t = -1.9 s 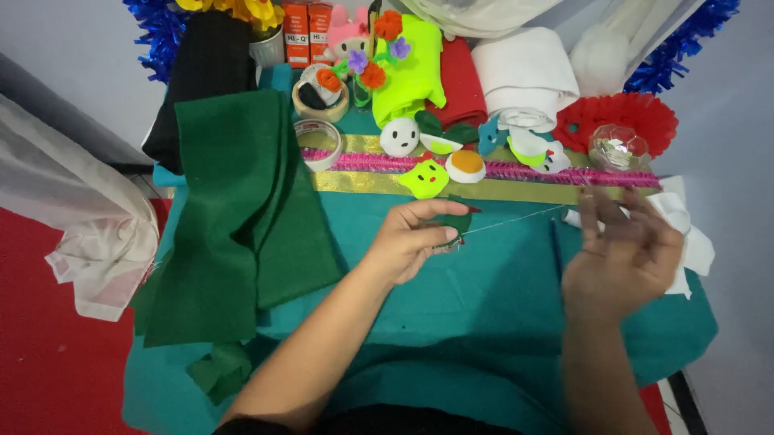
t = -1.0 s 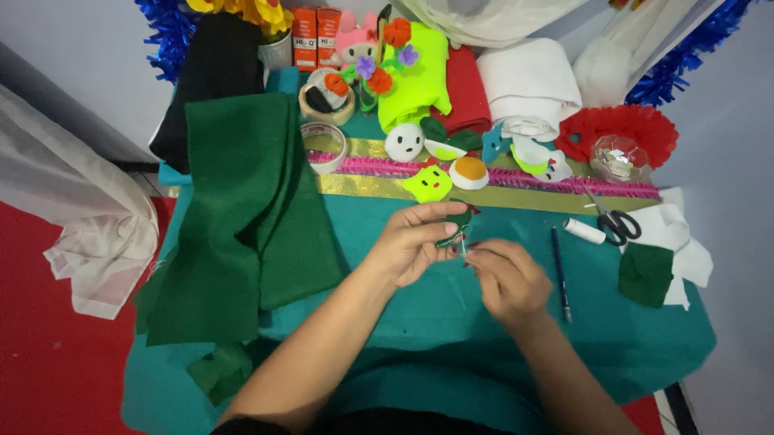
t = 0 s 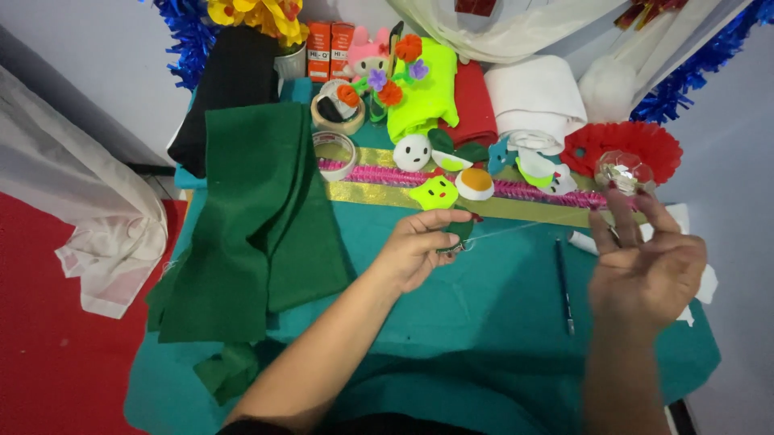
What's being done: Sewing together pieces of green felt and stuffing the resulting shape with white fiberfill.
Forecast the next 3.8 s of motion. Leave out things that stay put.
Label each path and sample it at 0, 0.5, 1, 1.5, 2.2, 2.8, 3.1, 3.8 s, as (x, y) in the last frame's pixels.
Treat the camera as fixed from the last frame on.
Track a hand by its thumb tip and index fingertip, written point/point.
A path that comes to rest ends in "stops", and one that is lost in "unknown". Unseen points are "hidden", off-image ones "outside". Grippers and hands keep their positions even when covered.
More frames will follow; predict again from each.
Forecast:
small round green felt piece: (458, 232) (459, 233) (464, 236) (462, 232) (470, 245) stops
sewing needle with white thread: (634, 232) (657, 233) (683, 236) (514, 264) (488, 253) stops
left hand: (459, 240)/(468, 215) (457, 242)/(468, 216) (464, 247)/(473, 219) (467, 241)/(471, 217) (479, 256)/(477, 225) stops
right hand: (689, 243)/(650, 245) (706, 248)/(666, 245) (718, 248)/(680, 239) (534, 264)/(518, 251) (495, 255)/(491, 248) (498, 254)/(489, 253) stops

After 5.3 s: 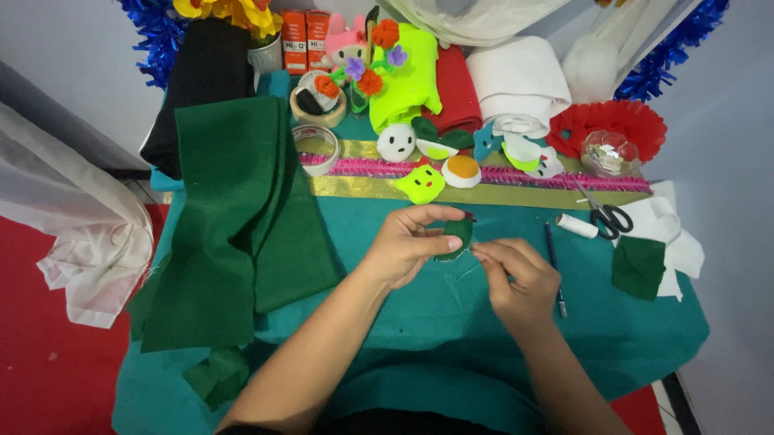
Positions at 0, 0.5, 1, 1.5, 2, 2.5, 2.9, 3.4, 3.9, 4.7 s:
small round green felt piece: (456, 234) (458, 233) (456, 230) (452, 233) (452, 230) (449, 228) (449, 228) (445, 224) (452, 231) (460, 217)
sewing needle with white thread: (470, 249) (467, 248) (468, 243) (458, 245) (555, 228) (473, 247) (453, 249) (461, 249) (553, 241) (627, 207)
left hand: (460, 249)/(458, 215) (462, 246)/(460, 214) (463, 242)/(461, 208) (470, 250)/(472, 220) (451, 238)/(462, 209) (446, 236)/(458, 211) (443, 236)/(456, 212) (441, 233)/(452, 206) (453, 233)/(465, 213) (459, 230)/(472, 206)
right hand: (483, 244)/(472, 246) (473, 245)/(471, 242) (478, 244)/(475, 239) (466, 243)/(462, 238) (567, 226)/(565, 228) (478, 250)/(474, 244) (467, 258)/(454, 255) (474, 271)/(475, 265) (588, 251)/(565, 249) (687, 216)/(651, 220)

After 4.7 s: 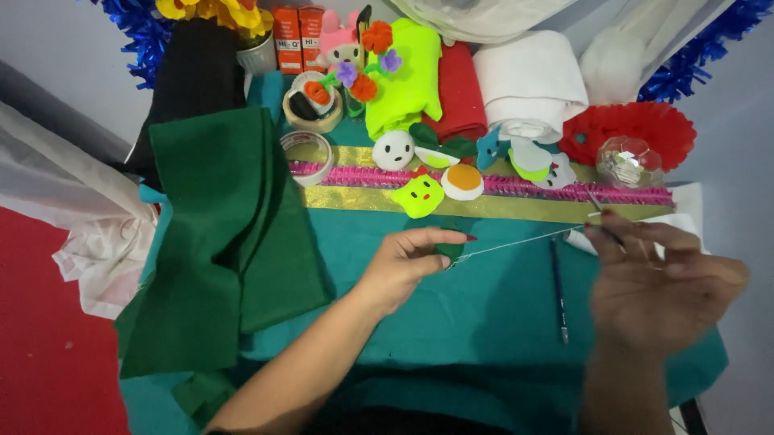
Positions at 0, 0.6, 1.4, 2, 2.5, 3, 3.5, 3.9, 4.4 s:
small round green felt piece: (450, 249) (457, 246) (447, 246) (442, 246) (445, 246) (454, 240) (459, 232) (462, 236) (450, 248)
sewing needle with white thread: (641, 251) (640, 200) (642, 190) (643, 184) (632, 175) (487, 247) (482, 238) (479, 245) (470, 254)
left hand: (449, 262)/(464, 236) (460, 263)/(471, 237) (453, 258)/(461, 238) (450, 256)/(459, 236) (454, 258)/(463, 236) (456, 245)/(467, 225) (465, 234)/(475, 220) (467, 244)/(476, 227) (455, 253)/(461, 233)
right hand: (714, 271)/(669, 270) (665, 211)/(665, 210) (691, 195)/(657, 194) (683, 193)/(658, 182) (702, 196)/(667, 196) (492, 251)/(501, 234) (491, 237)/(488, 231) (487, 254)/(483, 244) (475, 260)/(470, 253)

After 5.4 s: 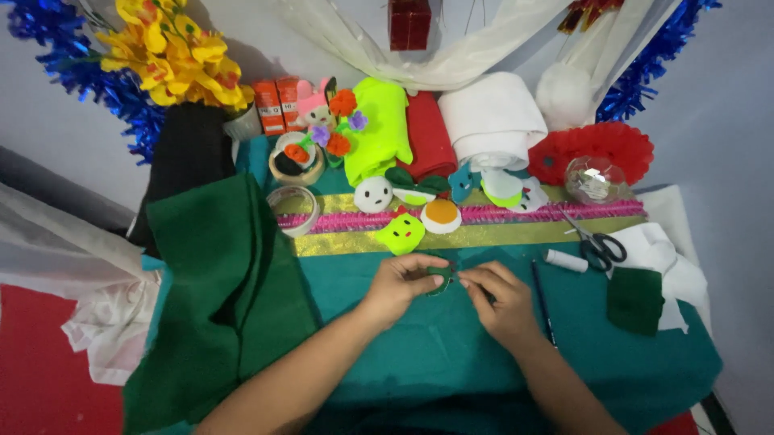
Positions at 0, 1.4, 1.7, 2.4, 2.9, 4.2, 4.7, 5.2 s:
right hand: (467, 276)/(457, 275) (464, 280)/(458, 277) (463, 281)/(456, 280) (466, 278)/(455, 276) (470, 278)/(458, 276) (461, 282)/(456, 277) (468, 279)/(466, 270) (452, 287)/(450, 283)

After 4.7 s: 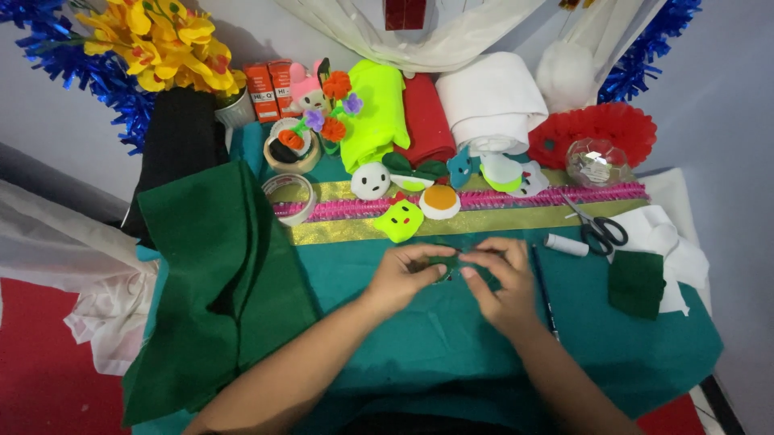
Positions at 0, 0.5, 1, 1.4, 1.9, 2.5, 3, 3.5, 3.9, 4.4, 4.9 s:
sewing needle with white thread: (450, 271) (445, 273) (532, 237) (496, 251) (455, 255) (450, 267) (449, 265) (538, 238) (562, 236) (578, 239) (553, 238)
right hand: (466, 266)/(463, 257) (449, 274)/(447, 270) (545, 236)/(543, 240) (501, 251)/(500, 246) (471, 260)/(457, 261) (463, 271)/(451, 268) (460, 274)/(451, 267) (558, 245)/(538, 241) (575, 239)/(557, 239) (579, 231)/(565, 232) (594, 234)/(567, 237)

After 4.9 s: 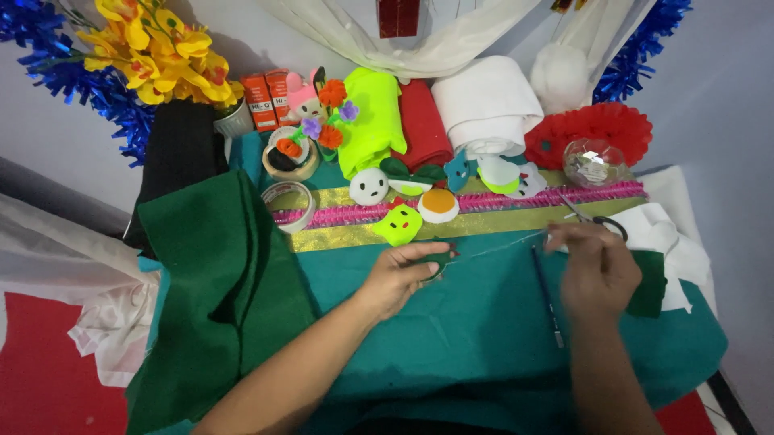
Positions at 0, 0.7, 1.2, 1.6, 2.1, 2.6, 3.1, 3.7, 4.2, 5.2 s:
sewing needle with white thread: (550, 237) (463, 274) (456, 274) (453, 274) (453, 274) (452, 276) (446, 277) (500, 240) (464, 277) (445, 269)
left hand: (438, 270)/(447, 245) (450, 278)/(447, 249) (443, 275)/(427, 241) (443, 274)/(429, 239) (444, 276)/(429, 237) (444, 276)/(429, 237) (446, 276)/(432, 246) (437, 260)/(435, 248) (436, 259)/(442, 249) (433, 259)/(440, 243)
right hand: (591, 231)/(564, 235) (474, 274)/(462, 272) (468, 271)/(456, 274) (466, 271)/(454, 275) (465, 269)/(453, 274) (462, 270)/(451, 273) (448, 272)/(446, 271) (509, 243)/(509, 244) (470, 262)/(456, 260) (449, 283)/(450, 269)

